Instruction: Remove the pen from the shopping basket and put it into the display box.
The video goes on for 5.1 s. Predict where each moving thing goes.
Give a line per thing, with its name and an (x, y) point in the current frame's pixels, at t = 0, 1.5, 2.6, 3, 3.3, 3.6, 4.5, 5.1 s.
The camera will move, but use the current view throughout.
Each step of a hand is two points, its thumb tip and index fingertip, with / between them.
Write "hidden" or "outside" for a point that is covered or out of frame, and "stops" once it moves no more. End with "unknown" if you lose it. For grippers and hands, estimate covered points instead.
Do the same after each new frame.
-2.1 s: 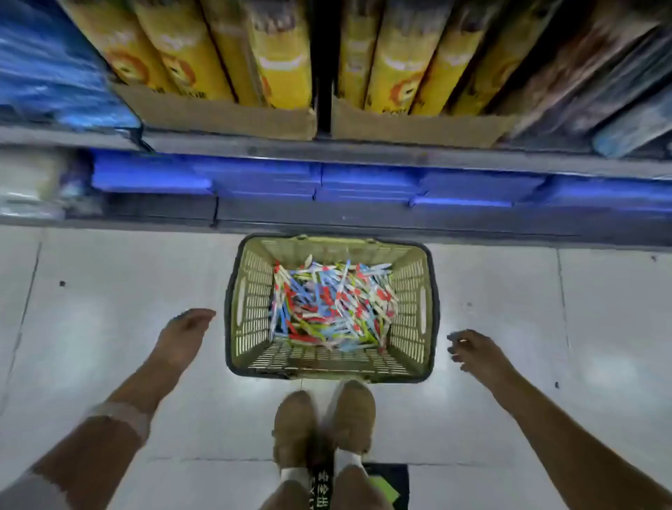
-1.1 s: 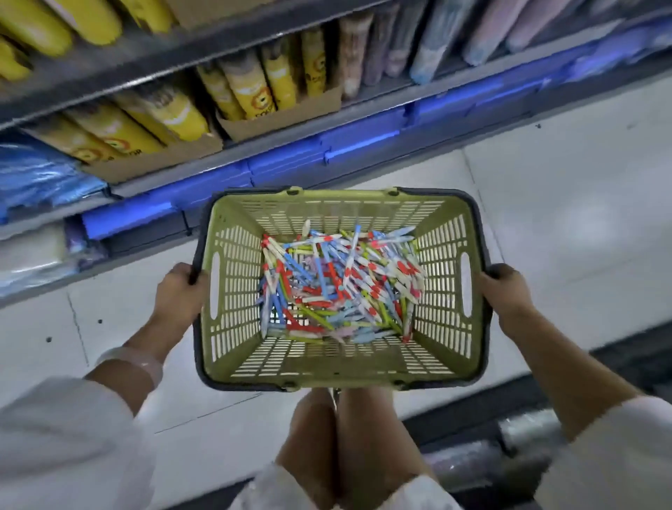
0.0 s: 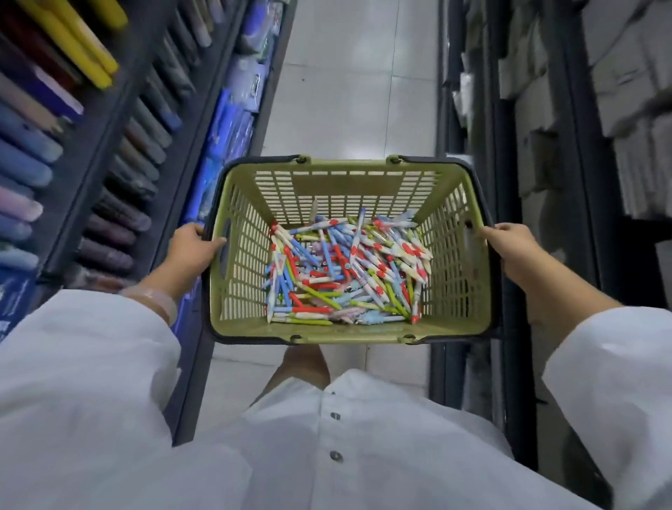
green shopping basket: (351, 252) outside outside outside outside outside outside outside
left hand: (225, 238)/(215, 243) outside outside outside outside outside outside outside
right hand: (475, 227)/(474, 235) outside outside outside outside outside outside outside

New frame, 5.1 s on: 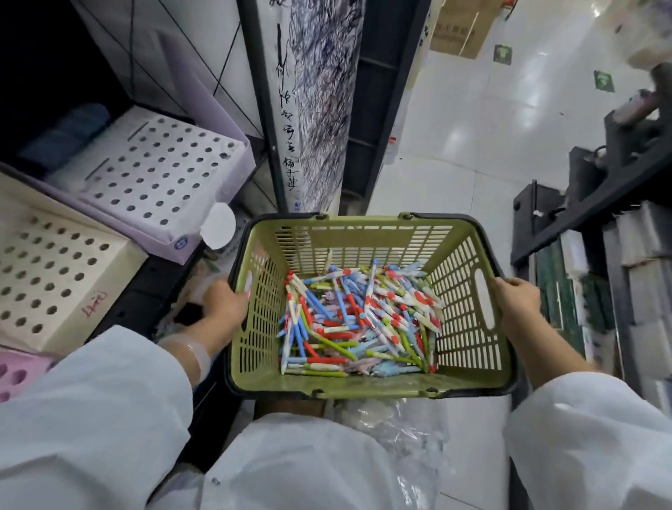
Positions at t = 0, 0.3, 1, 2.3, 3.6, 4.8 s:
green shopping basket: (368, 307) (358, 251) (348, 229) (366, 250) (366, 250) hidden
blue-capped white and red pen: hidden hidden hidden hidden (349, 209) outside
red-capped white pen: hidden hidden hidden hidden (342, 209) outside
blue-capped white and red pen: hidden hidden hidden hidden (327, 228) outside
blue and red ball-top pen: hidden hidden hidden hidden (314, 215) outside
left hand: (248, 274)/(246, 293) (258, 239)/(247, 250) (260, 242)/(244, 227) (325, 251)/(322, 251) (338, 211)/(341, 215) outside/(29, 406)
right hand: (489, 277)/(487, 284) (457, 226)/(458, 229) (413, 197)/(420, 179) (359, 236)/(363, 228) (319, 201)/(314, 207) outside

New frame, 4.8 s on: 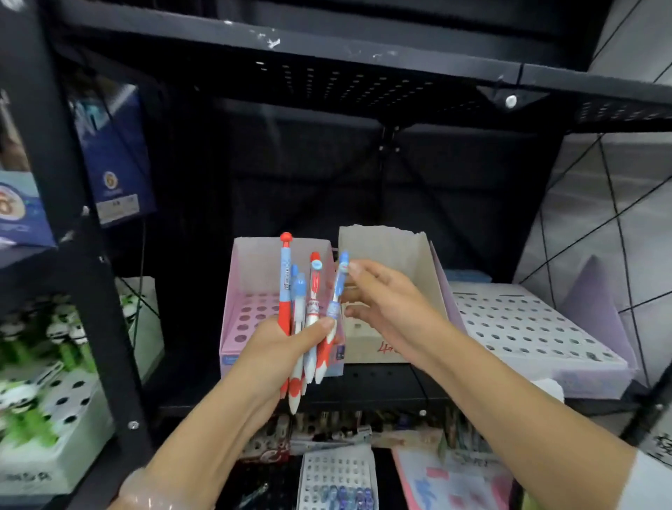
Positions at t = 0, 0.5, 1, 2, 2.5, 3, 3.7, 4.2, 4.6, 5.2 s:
blue-capped white and red pen: (333, 310) (261, 246) (247, 270) stops
red-capped white pen: (313, 313) (194, 286) (200, 298) (277, 269) hidden hidden (279, 267) stops
blue-capped white and red pen: (298, 336) (187, 316) (191, 325) (206, 327) (210, 312) (240, 277) (267, 252) (266, 268) stops
blue-capped white and red pen: hidden hidden hidden hidden hidden hidden (214, 291) (205, 276) (233, 268) (257, 261)
blue and red ball-top pen: (285, 300) (174, 272) (178, 285) (200, 291) (204, 272) (218, 272) (206, 291) (193, 283) (213, 279) (206, 289)
left hand: (329, 317)/(330, 340) (213, 286)/(214, 311) (217, 299)/(210, 325) (227, 305)/(230, 301) (248, 289)/(223, 301) (248, 281)/(239, 294) (227, 315)/(231, 298) (207, 285)/(224, 300) (232, 282)/(244, 295) (225, 294)/(239, 294)
right hand: (341, 268)/(326, 268) (264, 221)/(269, 222) (248, 253)/(255, 250) (272, 259)/(279, 267) (207, 265)/(219, 265) (245, 248)/(243, 254) (262, 227)/(274, 223) (261, 255)/(272, 233) (235, 252)/(228, 252) (261, 226)/(260, 221)

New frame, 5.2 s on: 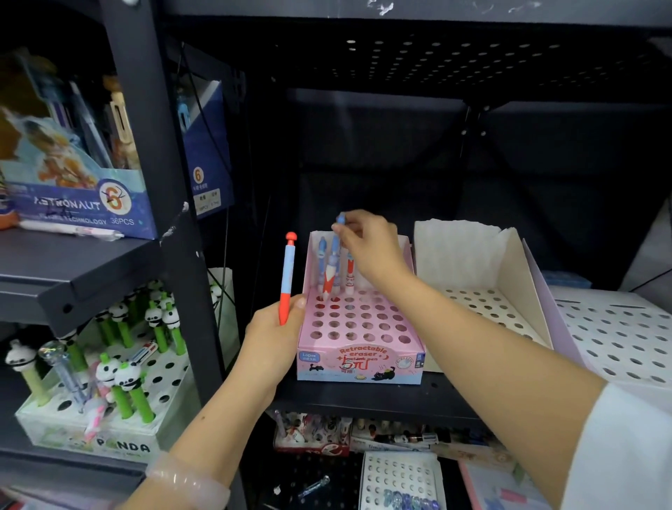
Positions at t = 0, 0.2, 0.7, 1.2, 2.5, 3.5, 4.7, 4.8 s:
blue-capped white and red pen: (333, 258) (324, 264) (320, 273) stops
blue and red ball-top pen: (286, 286) (285, 287) (283, 284) (426, 231) (433, 263) stops
left hand: (302, 291)/(317, 292) (302, 292)/(320, 294) (299, 290)/(317, 303) (396, 280)/(387, 256) (464, 348)/(472, 324) outside outside outside
right hand: (336, 221)/(335, 215) (321, 234)/(323, 233) (319, 246)/(330, 235) (426, 215)/(420, 227) (451, 269)/(447, 263) outside outside outside

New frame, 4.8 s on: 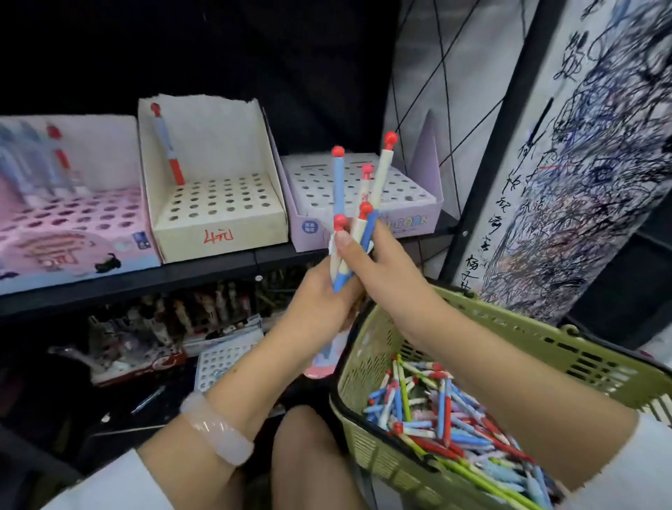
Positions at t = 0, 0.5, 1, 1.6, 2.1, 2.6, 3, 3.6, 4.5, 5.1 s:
white and blue ball-top pen: (378, 189) (180, 97) (166, 108) (13, 53) stops
blue and red ball-top pen: (338, 198) (114, 148) (92, 155) (98, 147) (175, 117) (173, 134) stops
white and blue printed ball-top pen: (363, 195) (148, 167) (74, 168) (84, 167) (87, 177) (80, 177) (91, 162) (221, 101) (196, 136) (196, 136)
white and blue pink-top pen: (337, 250) (132, 218) hidden hidden hidden hidden hidden hidden (114, 201) (201, 115)
cream and blue ball-top pen: (354, 247) (138, 217) (66, 211) (78, 208) (72, 218) (60, 219) (68, 207) (88, 205) (98, 205) (90, 216)
left hand: (366, 269)/(372, 274) (170, 206)/(175, 213) (100, 190)/(133, 211) (112, 185)/(142, 199) (107, 198)/(124, 217) (101, 201)/(117, 211) (113, 189)/(130, 197) (122, 184)/(130, 208) (144, 201)/(158, 199) (108, 201)/(114, 213)
right hand: (334, 231)/(331, 231) (236, 94)/(230, 107) (205, 110)/(217, 121) (94, 132)/(97, 140) (178, 98)/(187, 102) (197, 140)/(203, 154) (103, 118)/(98, 149) (214, 94)/(219, 105) (91, 190)/(105, 206) (192, 95)/(198, 107)

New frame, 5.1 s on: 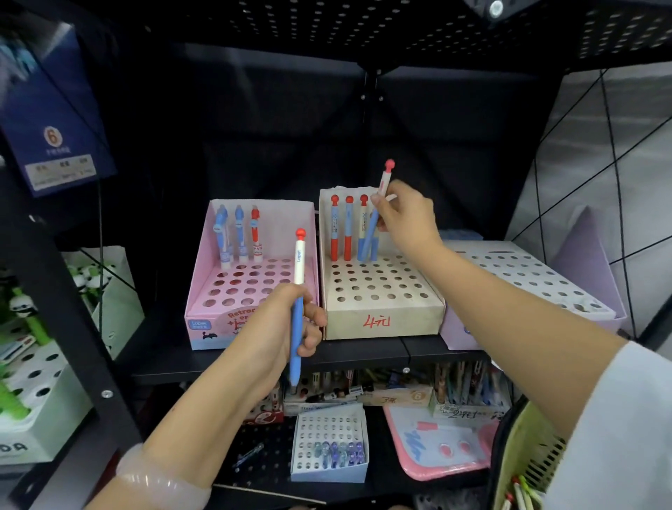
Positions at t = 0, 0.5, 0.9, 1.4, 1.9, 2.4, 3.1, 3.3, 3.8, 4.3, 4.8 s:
white and blue pink-top pen: (376, 209) (375, 228) (375, 228) (375, 228) (375, 228) hidden hidden hidden hidden hidden hidden
cream and blue ball-top pen: (297, 303) (306, 282) (372, 210) (365, 234) (365, 234) hidden hidden hidden hidden hidden hidden
bunch of red, blue and green pens: hidden hidden hidden hidden hidden hidden hidden hidden outside outside (569, 481)
left hand: (306, 287)/(313, 301) (311, 272)/(323, 273) (327, 279)/(323, 245) (313, 288)/(316, 254) (468, 352)/(485, 333) (558, 507)/(567, 495) outside outside outside (564, 467)/(572, 475) (597, 441)/(600, 447)
right hand: (373, 193)/(374, 202) (331, 222)/(330, 242) (370, 193)/(365, 200) (377, 233)/(377, 247) (457, 306)/(445, 304) outside outside outside outside outside outside/(652, 470)

